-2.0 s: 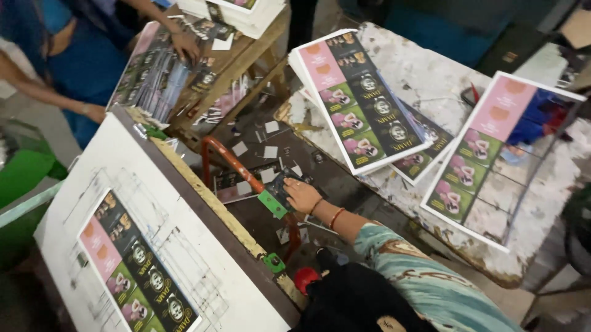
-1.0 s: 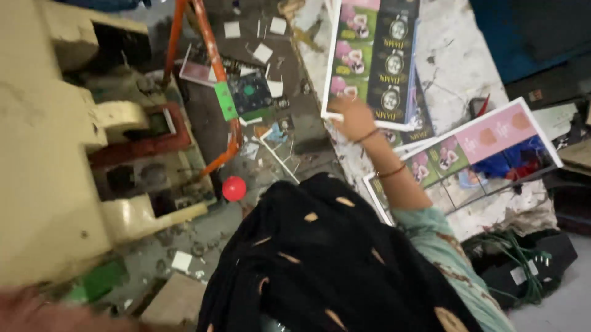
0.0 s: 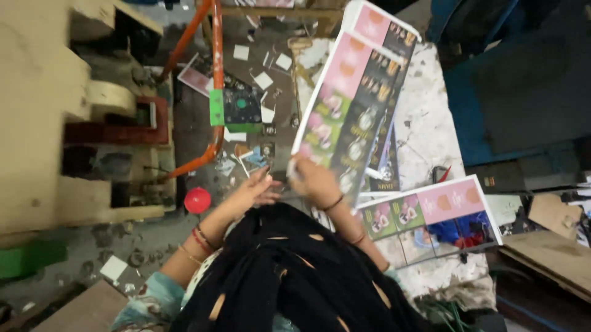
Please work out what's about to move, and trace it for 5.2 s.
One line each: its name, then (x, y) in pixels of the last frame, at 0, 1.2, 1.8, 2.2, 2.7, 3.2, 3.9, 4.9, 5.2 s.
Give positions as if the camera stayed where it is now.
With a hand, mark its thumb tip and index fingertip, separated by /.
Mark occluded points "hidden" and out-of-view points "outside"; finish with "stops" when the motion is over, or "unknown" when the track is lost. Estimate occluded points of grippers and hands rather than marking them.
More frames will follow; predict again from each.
printed pink, green and black label sheet: (351, 120) outside outside (73, 34) (28, 49) (20, 54) stops
printed pink, green and black label sheet: (386, 32) (386, 32) (386, 32) (386, 32) (386, 32) (386, 32) (386, 32) (386, 32) (378, 83)
left hand: (270, 181)/(273, 169) (69, 202)/(62, 200) (26, 170)/(27, 164) (20, 111)/(14, 110) outside outside outside (226, 155)/(221, 142) (238, 160)/(236, 146)
right hand: (292, 176)/(296, 164) (154, 172)/(157, 147) (109, 154)/(110, 114) (128, 147)/(128, 137) (120, 146)/(119, 135) (235, 118)/(247, 102) (244, 131)/(253, 109) (328, 147)/(322, 132) (331, 141)/(326, 124)

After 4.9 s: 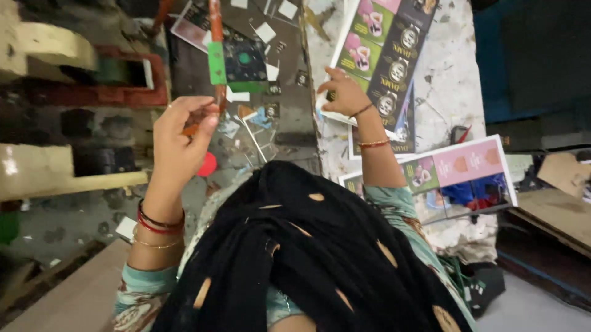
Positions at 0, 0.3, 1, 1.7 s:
printed pink, green and black label sheet: (388, 39) (385, 39) (355, 87) (341, 73)
left hand: (211, 115)/(205, 99) (226, 121)/(223, 105) (261, 131)/(265, 122) (252, 124)/(256, 114)
right hand: (325, 110)/(319, 94) (329, 104)/(324, 85) (272, 152)/(281, 131) (550, 293)/(586, 185)

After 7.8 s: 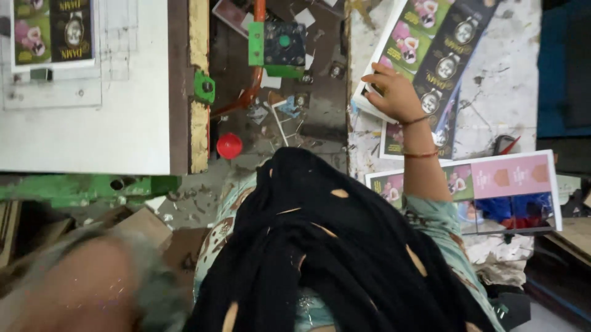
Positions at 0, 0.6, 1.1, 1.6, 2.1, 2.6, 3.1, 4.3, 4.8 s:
printed pink, green and black label sheet: (439, 41) (439, 41) (429, 63) (410, 85) (431, 81) (428, 60) (414, 65) outside outside
left hand: (214, 3)/outside (339, 138)/(342, 130) (333, 147)/(334, 140) (331, 132)/(340, 134) (335, 133)/(348, 135) (346, 126)/(357, 127) (343, 126)/(351, 128) (161, 57)/(160, 40) (59, 58)/(53, 61)
right hand: (367, 97)/(363, 82) (369, 120)/(369, 107) (366, 127)/(369, 115) (338, 153)/(348, 136) (347, 155)/(360, 137) (361, 139)/(369, 123) (359, 137)/(364, 125) (277, 169)/(279, 165) (242, 132)/(245, 128)

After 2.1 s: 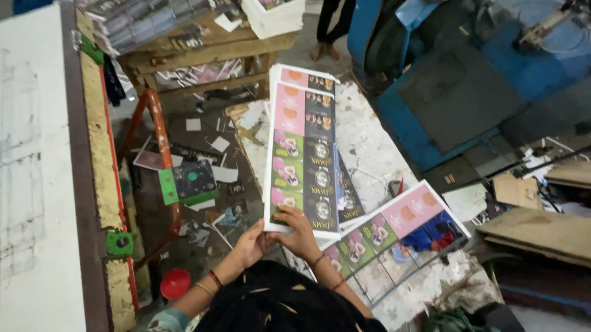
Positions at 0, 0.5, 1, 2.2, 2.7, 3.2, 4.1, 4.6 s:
printed pink, green and black label sheet: (305, 159) (296, 146) (287, 153) (133, 154) outside outside outside outside
left hand: (261, 221)/(273, 219) (267, 212)/(278, 209) (265, 212)/(273, 212) (67, 218)/(65, 204) outside outside outside outside
right hand: (273, 236)/(277, 217) (281, 218)/(282, 203) (275, 217)/(276, 206) (213, 276)/(214, 272) (167, 255)/(170, 250) (185, 217)/(189, 214) (175, 218)/(173, 194) (233, 227)/(227, 197)

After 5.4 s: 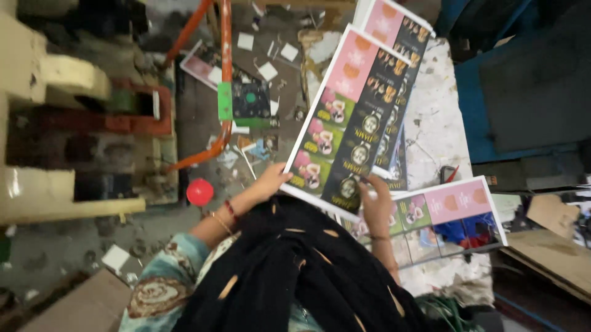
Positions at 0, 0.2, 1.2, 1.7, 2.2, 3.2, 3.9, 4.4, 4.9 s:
printed pink, green and black label sheet: (349, 120) (332, 126) outside outside outside outside stops
left hand: (290, 175)/(291, 173) (275, 182)/(272, 163) (66, 201)/(52, 176) outside outside outside unknown
right hand: (358, 186)/(363, 181) (341, 200)/(345, 192) (184, 175)/(193, 133) (38, 196)/(14, 141) (32, 134)/(35, 102) (189, 133)/(191, 105) (199, 145)/(197, 122) (269, 145)/(264, 120) (275, 136)/(270, 123)

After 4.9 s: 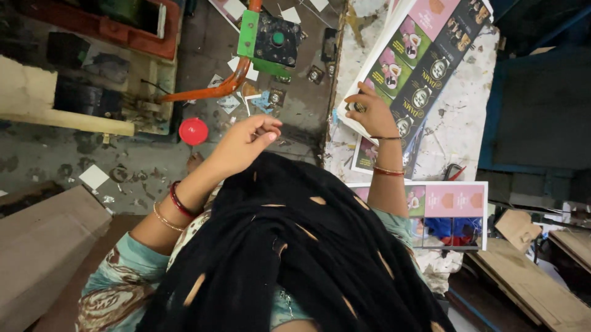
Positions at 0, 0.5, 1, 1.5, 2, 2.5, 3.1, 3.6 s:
printed pink, green and black label sheet: (423, 63) (423, 63) (425, 67) (363, 97) (373, 99) outside outside outside
left hand: (273, 136)/(279, 125) (282, 137)/(288, 126) (290, 133)/(295, 124) (290, 139)/(298, 142) (272, 103)/(272, 104) outside outside outside
right hand: (347, 116)/(347, 100) (340, 116)/(340, 100) (352, 114)/(352, 103) (283, 156)/(292, 137) (236, 159)/(253, 145) (205, 142)/(201, 131) (214, 132)/(213, 120) (256, 96)/(263, 86)

